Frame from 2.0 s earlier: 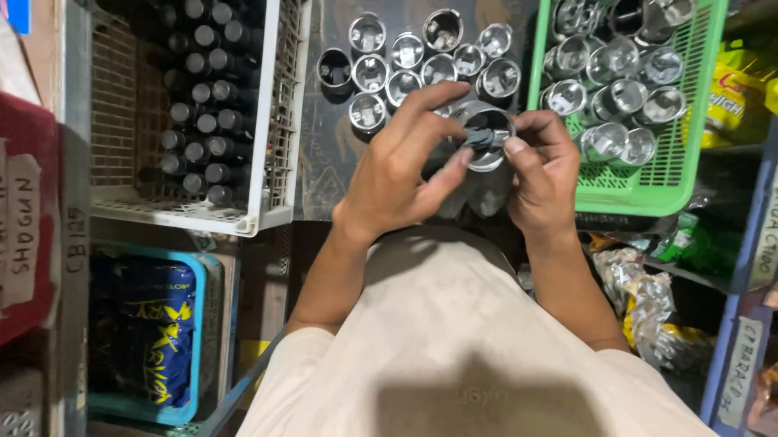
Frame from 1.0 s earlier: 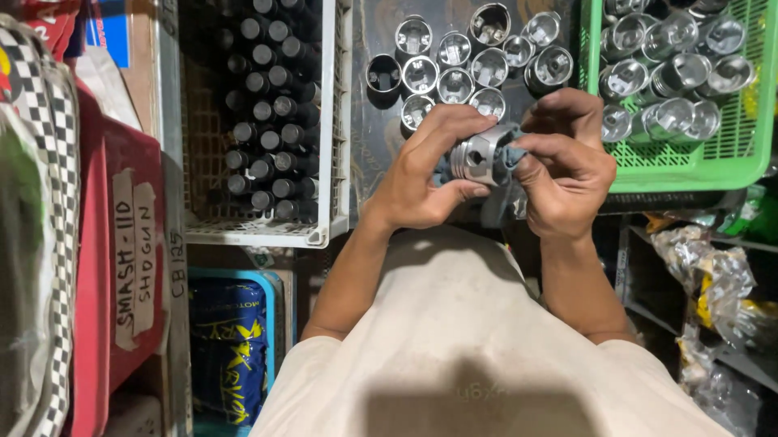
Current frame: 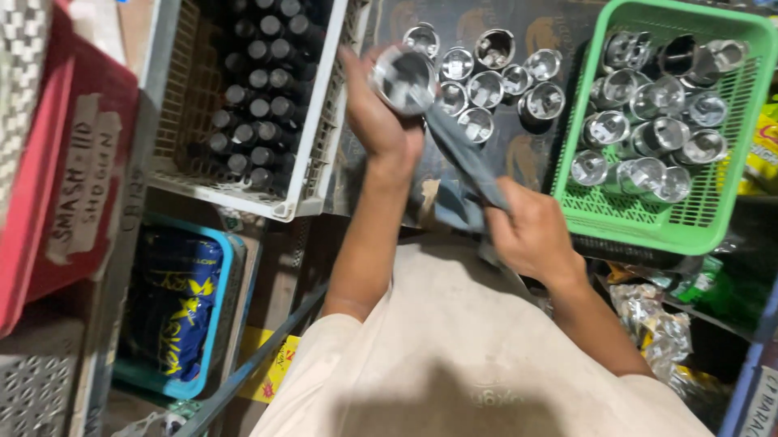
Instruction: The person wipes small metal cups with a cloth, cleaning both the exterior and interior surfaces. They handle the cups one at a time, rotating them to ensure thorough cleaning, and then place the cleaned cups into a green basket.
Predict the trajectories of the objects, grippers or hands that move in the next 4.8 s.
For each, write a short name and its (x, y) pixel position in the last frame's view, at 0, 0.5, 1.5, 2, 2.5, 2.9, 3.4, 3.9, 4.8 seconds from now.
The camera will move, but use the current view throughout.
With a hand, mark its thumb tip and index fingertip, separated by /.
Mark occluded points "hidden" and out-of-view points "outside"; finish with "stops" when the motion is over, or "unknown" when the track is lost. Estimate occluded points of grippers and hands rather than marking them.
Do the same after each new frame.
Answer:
silver metal piston cup: (404, 80) (392, 113) (475, 82) (457, 101) (381, 114) (338, 127) (341, 135) (371, 122) (422, 32)
grey-blue cloth: (468, 176) (425, 89) (506, 93) (490, 95) (407, 109) (354, 126) (364, 163) (391, 98) (396, 96)
left hand: (343, 55)/(398, 43) (340, 69)/(395, 67) (437, 66)/(480, 37) (459, 108)/(446, 61) (388, 123)/(385, 69) (354, 141)/(353, 87) (347, 138)/(361, 96) (383, 134)/(396, 83) (423, 36)/outside
right hand: (498, 209)/(494, 209) (445, 171)/(447, 103) (509, 130)/(516, 84) (500, 116)/(491, 71) (376, 154)/(409, 81) (322, 163)/(352, 93) (335, 161)/(369, 115) (360, 139)/(405, 83) (400, 52)/outside

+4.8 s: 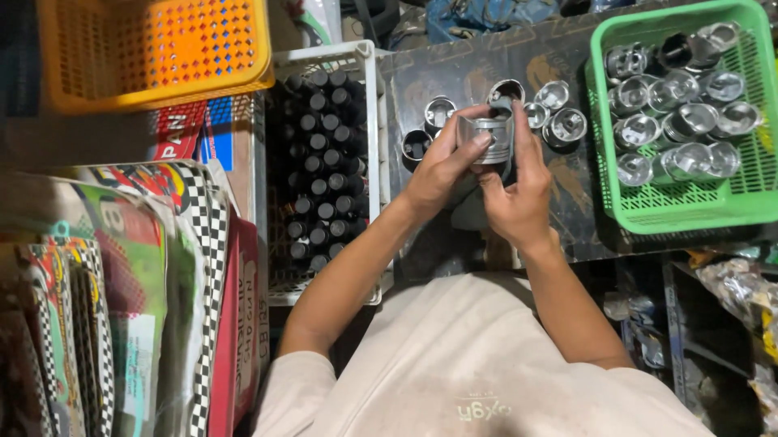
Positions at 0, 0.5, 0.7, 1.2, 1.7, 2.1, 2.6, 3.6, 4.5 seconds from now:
silver metal piston cup: (485, 138) (483, 137) (488, 140) (615, 155) (585, 102) (536, 79) (528, 77) hidden (631, 209)
grey-blue cloth: (479, 194) (476, 195) (479, 201) (471, 179) (465, 132) (461, 98) (483, 149) (542, 284) (644, 247)
left hand: (492, 144)/(494, 106) (491, 147)/(493, 114) (503, 145)/(502, 109) (639, 187)/(628, 118) (611, 135)/(602, 93) (549, 127)/(551, 103) (535, 92)/(534, 61) (526, 249)/(537, 259) (647, 226)/(620, 165)
right hand: (471, 159)/(515, 106) (472, 167)/(510, 114) (478, 166)/(518, 115) (604, 178)/(627, 161) (648, 173)/(644, 148) (589, 130)/(594, 102) (529, 121)/(516, 142) (566, 269)/(561, 237) (667, 244)/(661, 162)

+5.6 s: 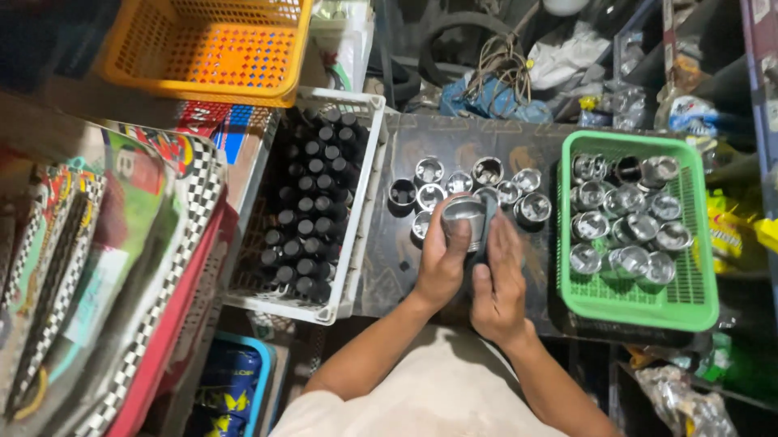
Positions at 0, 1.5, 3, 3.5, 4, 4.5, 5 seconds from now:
silver metal piston cup: (464, 222) (519, 249) (477, 252) (497, 249) (471, 251) (458, 244) (466, 246)
grey-blue cloth: (486, 218) (536, 278) (505, 273) (519, 244) (497, 248) (485, 233) (497, 242)
left hand: (468, 224)/(470, 192) (537, 265)/(513, 219) (504, 267)/(472, 228) (506, 252)/(495, 216) (495, 259)/(480, 222) (484, 245)/(470, 219) (485, 240)/(472, 216)
right hand: (476, 265)/(486, 221) (502, 270)/(513, 227) (479, 258)/(489, 244) (502, 262)/(516, 240) (485, 258)/(491, 242) (478, 257)/(479, 252) (487, 260)/(496, 260)

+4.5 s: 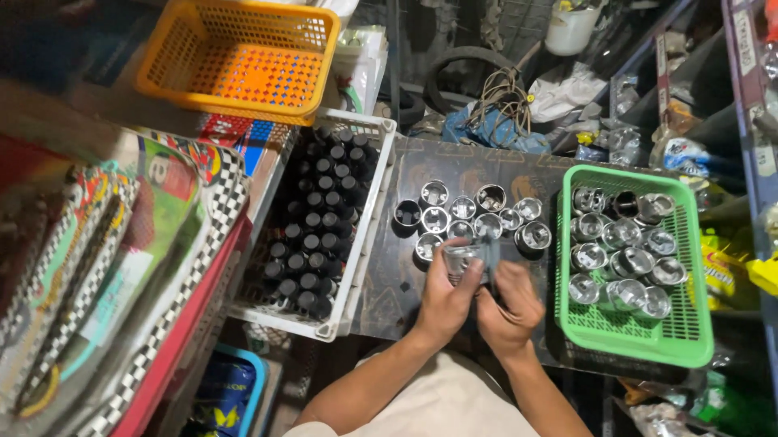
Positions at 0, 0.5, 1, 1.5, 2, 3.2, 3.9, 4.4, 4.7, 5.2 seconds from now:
silver metal piston cup: (463, 262) (471, 264) (483, 256) (502, 255) (494, 256) (492, 267) (492, 272) (507, 270) (499, 265) (473, 257)
grey-blue cloth: (490, 252) (501, 262) (510, 256) (520, 282) (514, 274) (513, 278) (513, 292) (513, 310) (517, 298) (487, 286)
left hand: (489, 264)/(476, 238) (490, 260)/(478, 235) (469, 249)/(477, 217) (516, 269)/(512, 237) (502, 265)/(500, 240) (499, 265)/(497, 243) (507, 280)/(499, 255) (531, 281)/(519, 240) (511, 270)/(503, 239) (473, 260)/(479, 235)
right hand: (481, 275)/(483, 271) (490, 279)/(500, 280) (510, 293)/(506, 241) (511, 277)/(516, 253) (517, 253)/(503, 262) (503, 281)/(502, 246) (519, 266)/(511, 231) (527, 267)/(524, 259) (515, 275)/(511, 254) (482, 277)/(485, 268)

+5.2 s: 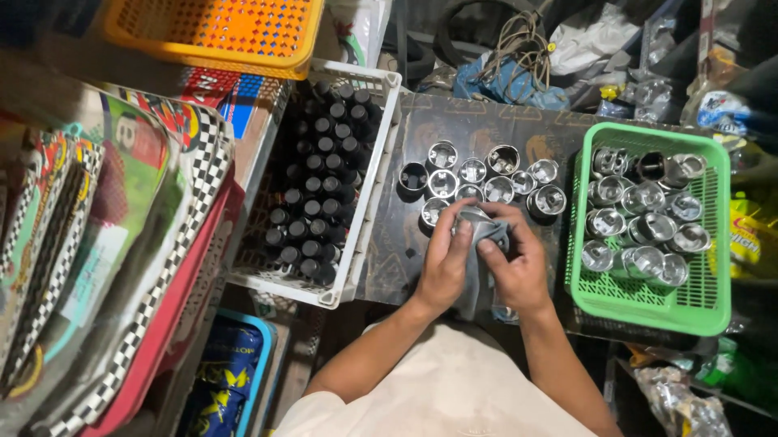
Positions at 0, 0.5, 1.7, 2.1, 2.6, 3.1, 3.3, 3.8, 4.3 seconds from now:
silver metal piston cup: (470, 222) (469, 228) (432, 236) (410, 227) (403, 218) (421, 229) (439, 235) (479, 253) (441, 234)
grey-blue cloth: (484, 252) (484, 255) (452, 264) (431, 252) (425, 242) (442, 261) (455, 266) (498, 281) (459, 243)
left hand: (470, 225)/(478, 200) (477, 233)/(482, 206) (439, 239)/(445, 210) (419, 228)/(428, 204) (404, 220)/(417, 196) (416, 224)/(436, 201) (440, 237)/(453, 214) (489, 261)/(484, 223) (455, 238)/(451, 203)
right hand: (479, 243)/(483, 234) (477, 255)/(483, 235) (453, 232)/(457, 200) (435, 219)/(441, 194) (421, 211)/(436, 178) (453, 227)/(446, 206) (450, 250)/(457, 212) (510, 227)/(530, 226) (462, 258)/(465, 221)

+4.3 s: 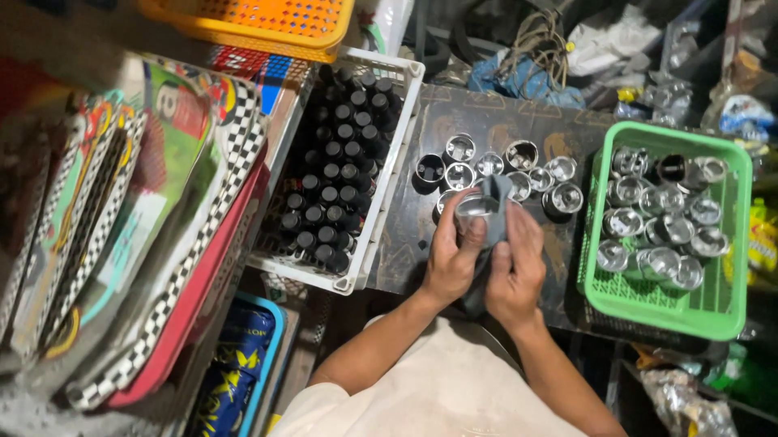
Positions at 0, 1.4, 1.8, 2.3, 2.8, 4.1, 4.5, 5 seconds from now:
silver metal piston cup: (475, 216) (583, 232) (588, 233) (551, 218) (527, 211) (526, 217) (533, 209) (623, 243)
grey-blue cloth: (495, 225) (621, 223) (617, 228) (583, 202) (559, 199) (550, 212) (547, 218) (610, 231)
left hand: (491, 220)/(485, 186) (610, 221)/(590, 200) (612, 221)/(583, 193) (574, 216)/(553, 183) (543, 194)/(538, 166) (521, 202)/(519, 168) (529, 205)/(532, 169) (609, 229)/(607, 192)
right hand: (499, 240)/(502, 203) (618, 260)/(627, 204) (603, 275)/(620, 223) (582, 240)/(588, 191) (568, 235)/(566, 185) (544, 238)/(562, 205) (526, 239)/(541, 199) (620, 263)/(589, 230)

